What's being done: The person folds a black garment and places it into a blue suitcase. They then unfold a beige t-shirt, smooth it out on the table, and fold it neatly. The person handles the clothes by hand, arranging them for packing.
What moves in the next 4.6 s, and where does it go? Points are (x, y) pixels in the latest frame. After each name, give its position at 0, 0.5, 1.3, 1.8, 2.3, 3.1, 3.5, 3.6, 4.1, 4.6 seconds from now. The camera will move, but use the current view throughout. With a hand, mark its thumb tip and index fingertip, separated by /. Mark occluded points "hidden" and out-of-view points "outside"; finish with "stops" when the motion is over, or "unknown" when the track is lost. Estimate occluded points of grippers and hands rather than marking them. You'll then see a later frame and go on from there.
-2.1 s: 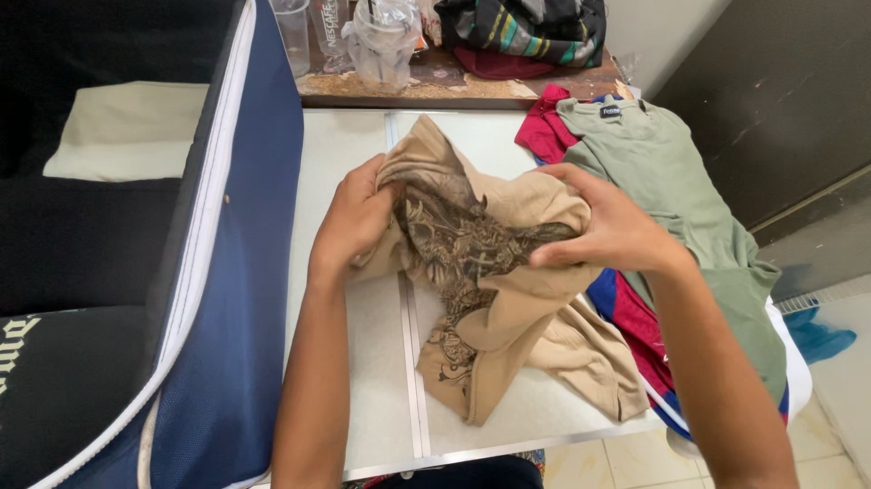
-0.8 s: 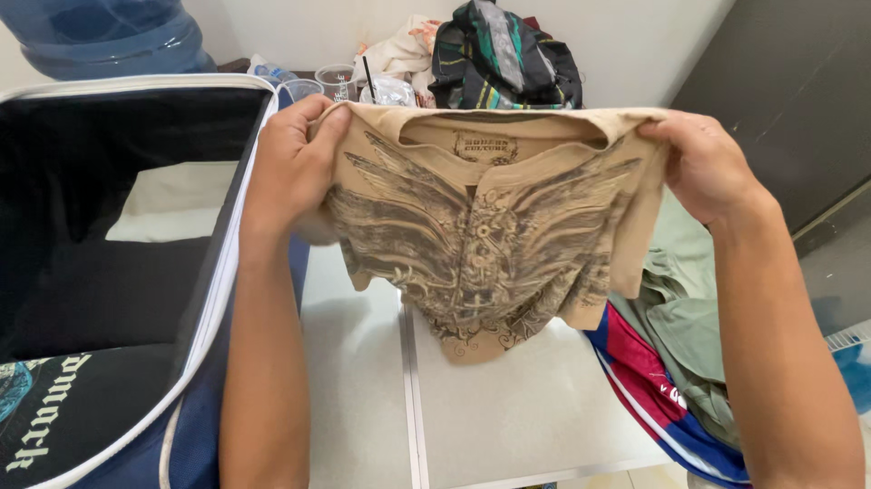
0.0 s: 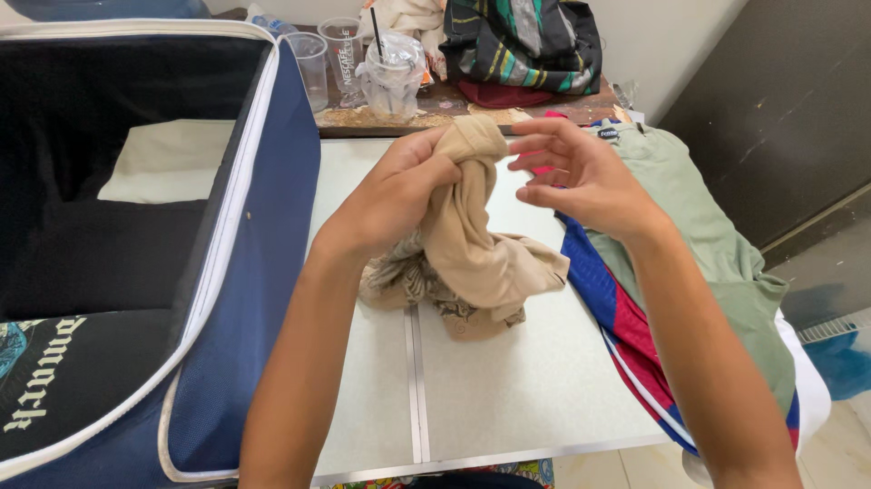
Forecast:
beige printed t-shirt: (465, 238) (416, 205) (474, 167) (484, 242) (507, 108) (453, 196) (485, 142) (509, 185) (448, 210) (458, 197)
left hand: (453, 169)/(492, 154) (379, 95)/(396, 55) (355, 71)/(334, 11) (411, 206)/(422, 166) outside unknown
right hand: (523, 196)/(513, 135) (538, 152)/(526, 150) (658, 100)/(652, 65) (604, 213)/(578, 192) outside outside (786, 75)/(750, 49) (779, 118)/(727, 94) (635, 108)/(606, 94) (636, 74)/(619, 87)

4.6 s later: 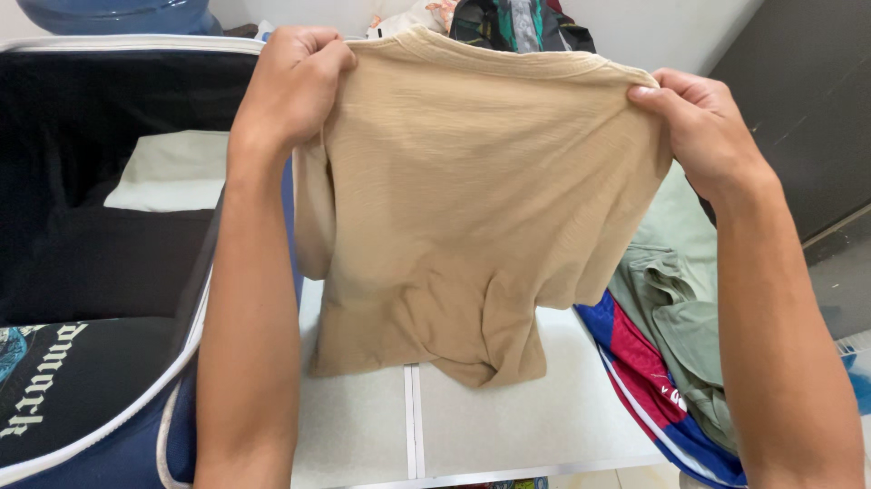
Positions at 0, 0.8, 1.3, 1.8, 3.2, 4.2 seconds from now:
beige printed t-shirt: (463, 211) (458, 251) (431, 239) (452, 184) (497, 150) (477, 167)
left hand: (346, 53)/(341, 86) (514, 137)/(523, 91) (480, 63)/(496, 36) outside/(319, 11) (312, 13)/outside (354, 83)/(350, 29)
right hand: (641, 91)/(624, 104) (537, 134)/(499, 86) (490, 225)/(488, 123) (648, 60)/(638, 62) (699, 42)/(674, 29) (606, 81)/(625, 67)

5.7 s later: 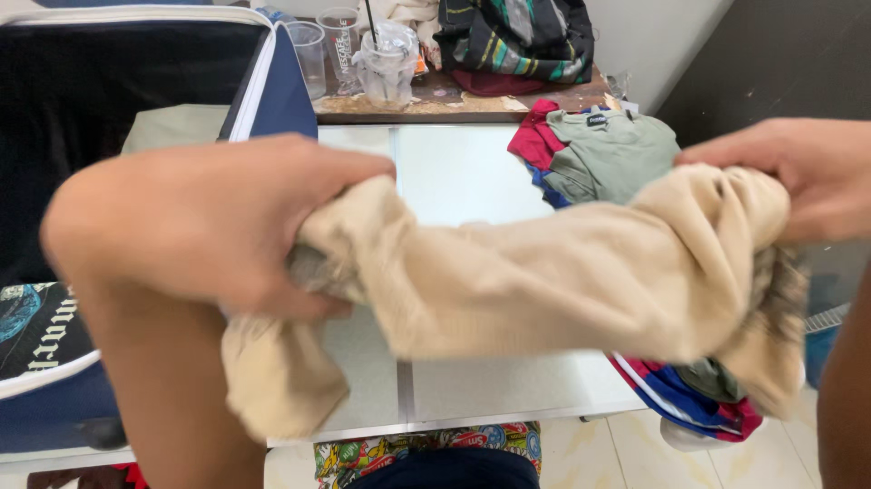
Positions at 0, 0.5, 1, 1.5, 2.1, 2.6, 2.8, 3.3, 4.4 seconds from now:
beige printed t-shirt: (524, 285) (514, 440) (456, 361) (450, 342) (448, 369) (452, 387) (449, 377) (447, 347) (444, 295)
left hand: (332, 319)/(385, 244) (284, 449)/(347, 391) (384, 269)/(364, 279) (389, 256)/(389, 251) (390, 285)/(381, 279) (422, 348)/(393, 312) (417, 332)/(390, 297) (417, 273)/(394, 244) (410, 213)/(390, 189)
right hand: (716, 251)/(661, 217) (695, 387)/(615, 379) (533, 264)/(526, 253) (508, 250)/(502, 239) (523, 296)/(520, 283) (476, 351)/(501, 306) (474, 335)/(498, 289) (469, 281)/(490, 242) (457, 215)/(475, 185)

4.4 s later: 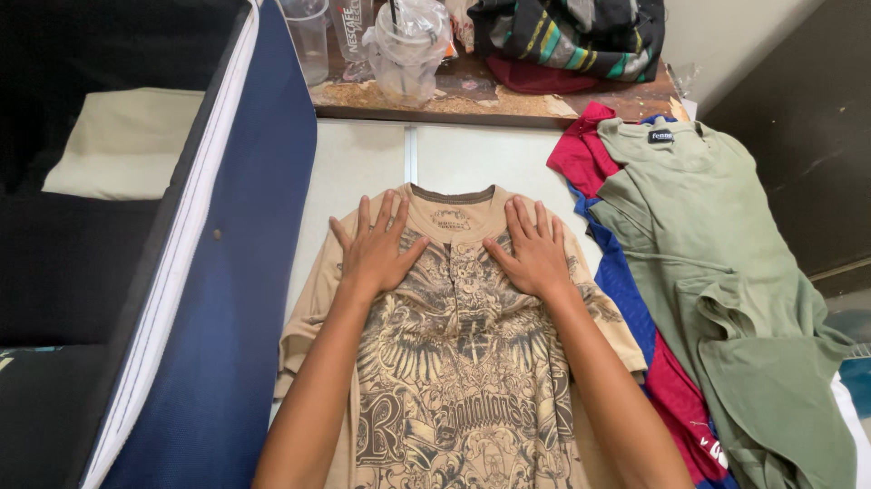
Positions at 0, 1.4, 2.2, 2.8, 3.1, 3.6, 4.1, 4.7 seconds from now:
beige printed t-shirt: (463, 346) (476, 352) stops
left hand: (427, 239)/(402, 199) (458, 252)/(433, 216) stops
right hand: (487, 243)/(512, 200) (589, 212)/(592, 192) (624, 270)/(615, 267) (646, 257)/(676, 225) (685, 270)/(701, 261) (656, 315)/(682, 313) (677, 305)/(693, 295) (690, 231)/(710, 210)

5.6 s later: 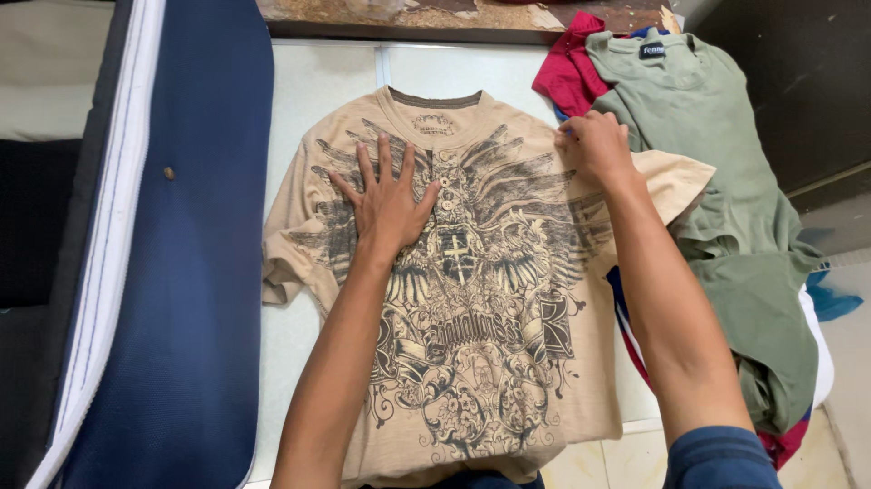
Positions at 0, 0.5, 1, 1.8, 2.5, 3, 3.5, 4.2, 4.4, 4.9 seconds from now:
beige printed t-shirt: (460, 283) (461, 282) (462, 288) (459, 292) (457, 290) (462, 283) (459, 289) (441, 294) stops
left hand: (436, 182)/(408, 142) (435, 183)/(406, 145) (613, 275)/(587, 240) (616, 307)/(628, 252) (615, 304)/(637, 258) (617, 306)/(640, 258) (457, 215)/(445, 183) (409, 225)/(379, 177) (409, 227)/(373, 181) (408, 226)/(375, 183)
right hand: (563, 138)/(566, 129) (609, 148)/(620, 131) (687, 191)/(717, 184) (695, 165)/(731, 147) (692, 212)/(727, 204) (703, 167)/(736, 149) (500, 180)/(512, 136) (298, 206)/(276, 178) (283, 203)/(269, 188) (316, 133)/(299, 124)

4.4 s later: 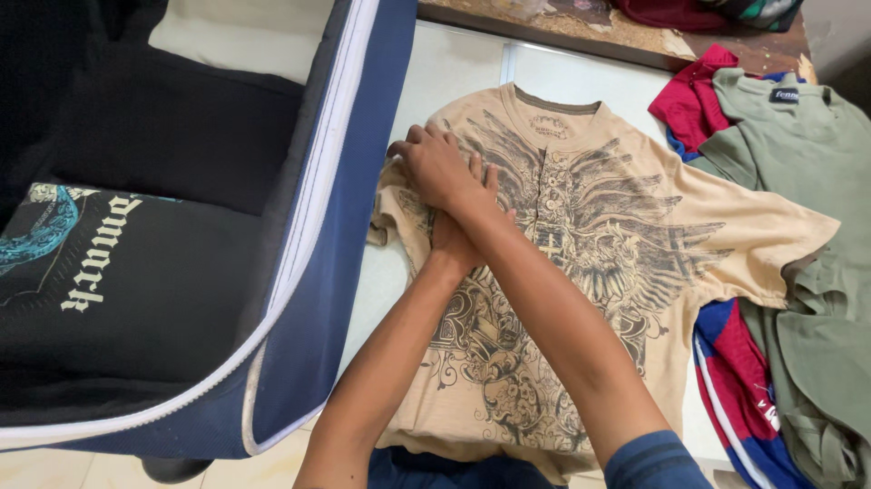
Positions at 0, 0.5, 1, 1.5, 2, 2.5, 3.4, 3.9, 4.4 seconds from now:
beige printed t-shirt: (531, 278) (533, 279) (533, 278) (533, 281) (543, 284) (545, 294) (548, 292) (548, 301) (564, 307)
left hand: (512, 214)/(489, 163) (513, 212)/(490, 165) (510, 210)/(487, 168) (514, 209)/(491, 168) (502, 203)/(486, 174) (480, 195)/(471, 175) (428, 257)/(432, 229) (400, 259)/(405, 235) (449, 344)/(424, 296)
right hand: (401, 167)/(392, 151) (449, 108)/(436, 97) (418, 177)/(421, 126) (508, 187)/(495, 176) (520, 198)/(534, 163) (540, 198)/(544, 192) (533, 200)/(548, 184) (486, 286)/(490, 268) (539, 214)/(553, 186)

